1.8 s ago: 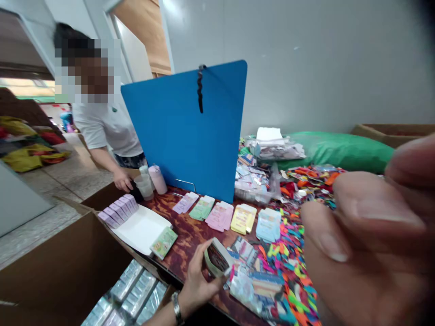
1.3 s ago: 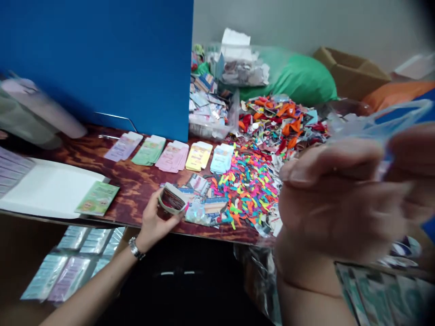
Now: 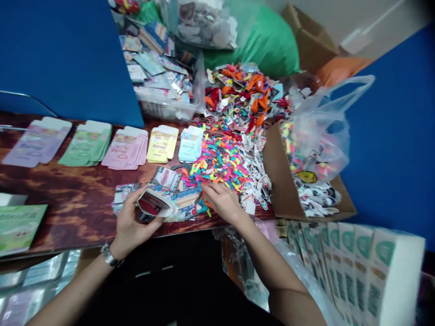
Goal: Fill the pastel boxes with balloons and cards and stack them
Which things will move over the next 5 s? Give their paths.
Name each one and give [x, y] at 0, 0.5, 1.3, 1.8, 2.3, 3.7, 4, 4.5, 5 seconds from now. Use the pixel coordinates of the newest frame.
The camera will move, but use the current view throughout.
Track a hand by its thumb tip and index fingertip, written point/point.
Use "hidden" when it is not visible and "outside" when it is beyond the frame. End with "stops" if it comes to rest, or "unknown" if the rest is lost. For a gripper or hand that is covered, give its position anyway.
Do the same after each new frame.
green pastel box: [154, 205] [159, 205] [156, 208] [159, 203] [172, 193] [158, 205] stops
left hand: [163, 212]/[145, 187] [168, 211]/[154, 187] [164, 213]/[150, 190] [167, 208]/[156, 185] [171, 204]/[166, 179] [169, 210]/[154, 184] [169, 209]/[150, 180] [166, 208]/[144, 180] [166, 211]/[151, 183]
right hand: [206, 193]/[202, 187] [247, 196]/[240, 192] [229, 171]/[228, 164] [232, 167]/[231, 169] [181, 193]/[182, 192] [174, 200]/[162, 194] [170, 197]/[164, 194] [172, 210]/[155, 199] [169, 209]/[159, 193]

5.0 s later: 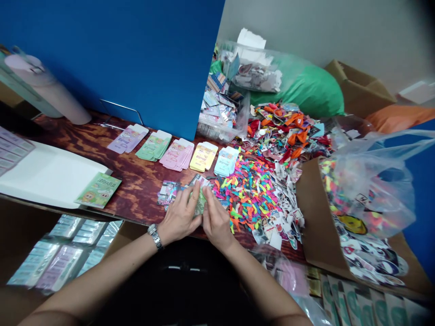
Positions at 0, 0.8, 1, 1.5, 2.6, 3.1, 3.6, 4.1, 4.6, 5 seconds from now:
green pastel box: [200, 198] [162, 191] [124, 190] [107, 197] stops
green pastel box: hidden hidden hidden [154, 145] [185, 170] [190, 178] [193, 183] [191, 184] [191, 182] [174, 184]
left hand: [200, 211]/[199, 182] [165, 202]/[151, 173] [133, 196]/[109, 174] [156, 159]/[138, 141] [187, 181]/[180, 154] [189, 188]/[190, 166] [193, 194]/[194, 175] [191, 194]/[187, 165] [193, 194]/[192, 165] [188, 196]/[175, 164]
right hand: [206, 208]/[208, 190] [200, 199]/[206, 178] [190, 200]/[192, 180] [192, 204]/[191, 185] [191, 176]/[189, 163] [198, 187]/[192, 179] [202, 176]/[198, 172] [199, 184]/[193, 177] [202, 183]/[202, 171] [196, 185]/[195, 176]

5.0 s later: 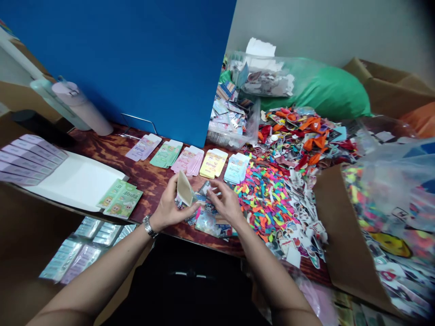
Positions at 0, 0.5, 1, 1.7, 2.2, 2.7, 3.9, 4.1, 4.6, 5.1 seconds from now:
green pastel box: [184, 191] [190, 193] [197, 198] [214, 202] [215, 204] [211, 204] [213, 205] [213, 205] [217, 208] [226, 203]
dark printed card: hidden hidden hidden [228, 197] [221, 203] [216, 202] [219, 203] [218, 203] [222, 207] [230, 202]
small white sticker: hidden hidden hidden hidden hidden hidden [291, 221] [285, 219] [267, 195] [267, 195]
left hand: [198, 204]/[186, 172] [195, 205]/[188, 181] [198, 206]/[197, 188] [213, 212]/[216, 188] [215, 214]/[217, 191] [214, 213]/[214, 188] [216, 214]/[217, 189] [216, 214]/[215, 189] [218, 216]/[219, 192] [222, 212]/[224, 189]
right hand: [206, 193]/[205, 184] [218, 190]/[219, 186] [212, 194]/[204, 190] [230, 215]/[228, 201] [222, 217]/[221, 202] [271, 225]/[266, 221] [295, 220]/[292, 226] [291, 219]/[286, 223] [266, 196]/[264, 190] [264, 195]/[264, 199]

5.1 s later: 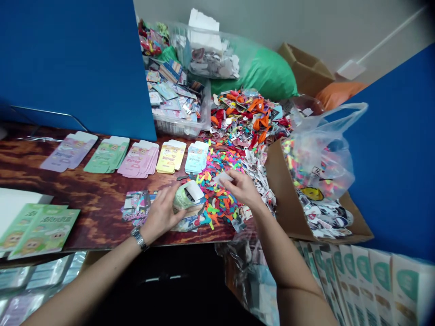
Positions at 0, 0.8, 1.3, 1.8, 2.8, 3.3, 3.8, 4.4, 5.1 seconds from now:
green pastel box: [186, 197] [180, 201] [178, 197] [178, 186] [151, 204] [140, 211] [146, 216] [141, 217] [138, 218]
dark printed card: [190, 194] [185, 197] [182, 199] [179, 196] hidden hidden hidden hidden hidden
small white sticker: [223, 179] [191, 190] hidden hidden hidden hidden hidden hidden hidden
left hand: [184, 206]/[181, 182] [186, 209]/[183, 182] [180, 211]/[176, 186] [177, 207]/[173, 182] [173, 206]/[165, 181] [172, 210]/[159, 181] [173, 215]/[169, 192] [171, 214]/[161, 185] [172, 214]/[156, 185]
right hand: [220, 179]/[221, 183] [192, 202]/[182, 197] [236, 151]/[233, 150] [233, 138]/[237, 137] [173, 192]/[162, 183] [177, 195]/[170, 188] [181, 201]/[172, 200] [179, 196]/[170, 187] [173, 199]/[167, 193]

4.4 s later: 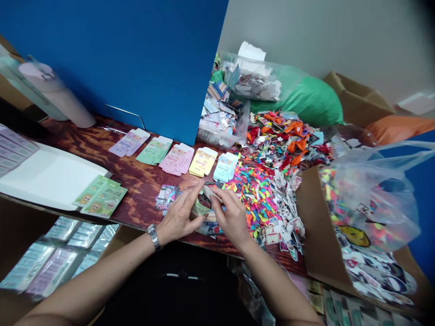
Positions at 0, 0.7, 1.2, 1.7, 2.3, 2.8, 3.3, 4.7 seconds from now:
green pastel box: [203, 202] [200, 203] [196, 200] [117, 196] [119, 205] stops
green pastel box: hidden hidden hidden [150, 150] [160, 144] [181, 171] [187, 184] [181, 194]
left hand: [202, 212]/[202, 183] [201, 212]/[197, 182] [198, 210]/[193, 179] [133, 203]/[121, 180] [168, 154]/[150, 138] [183, 182]/[171, 155] [188, 195]/[189, 173] unknown
right hand: [214, 197]/[209, 187] [208, 199]/[203, 192] [204, 209]/[201, 193] [184, 209]/[176, 195] [193, 215]/[185, 202] [188, 182]/[187, 166] [191, 198]/[185, 188] [195, 190]/[191, 182]

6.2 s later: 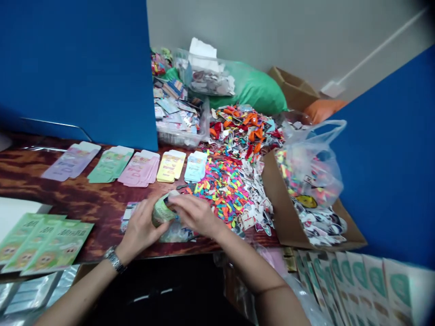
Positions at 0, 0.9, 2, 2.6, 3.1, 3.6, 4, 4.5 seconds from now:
green pastel box: [164, 209] [168, 214] [190, 214] [198, 212] [176, 208] [174, 205] [178, 207] [180, 207]
left hand: [167, 217]/[162, 196] [174, 222]/[168, 197] [180, 221]/[188, 199] [186, 218]/[194, 199] [178, 218]/[177, 193] [176, 214]/[174, 190] stops
right hand: [180, 206]/[168, 197] [249, 206]/[248, 208] [229, 191]/[228, 190] [222, 191]/[223, 192] [186, 209]/[181, 204] [185, 206]/[177, 200] [215, 151]/[215, 150] [227, 148]/[230, 145]

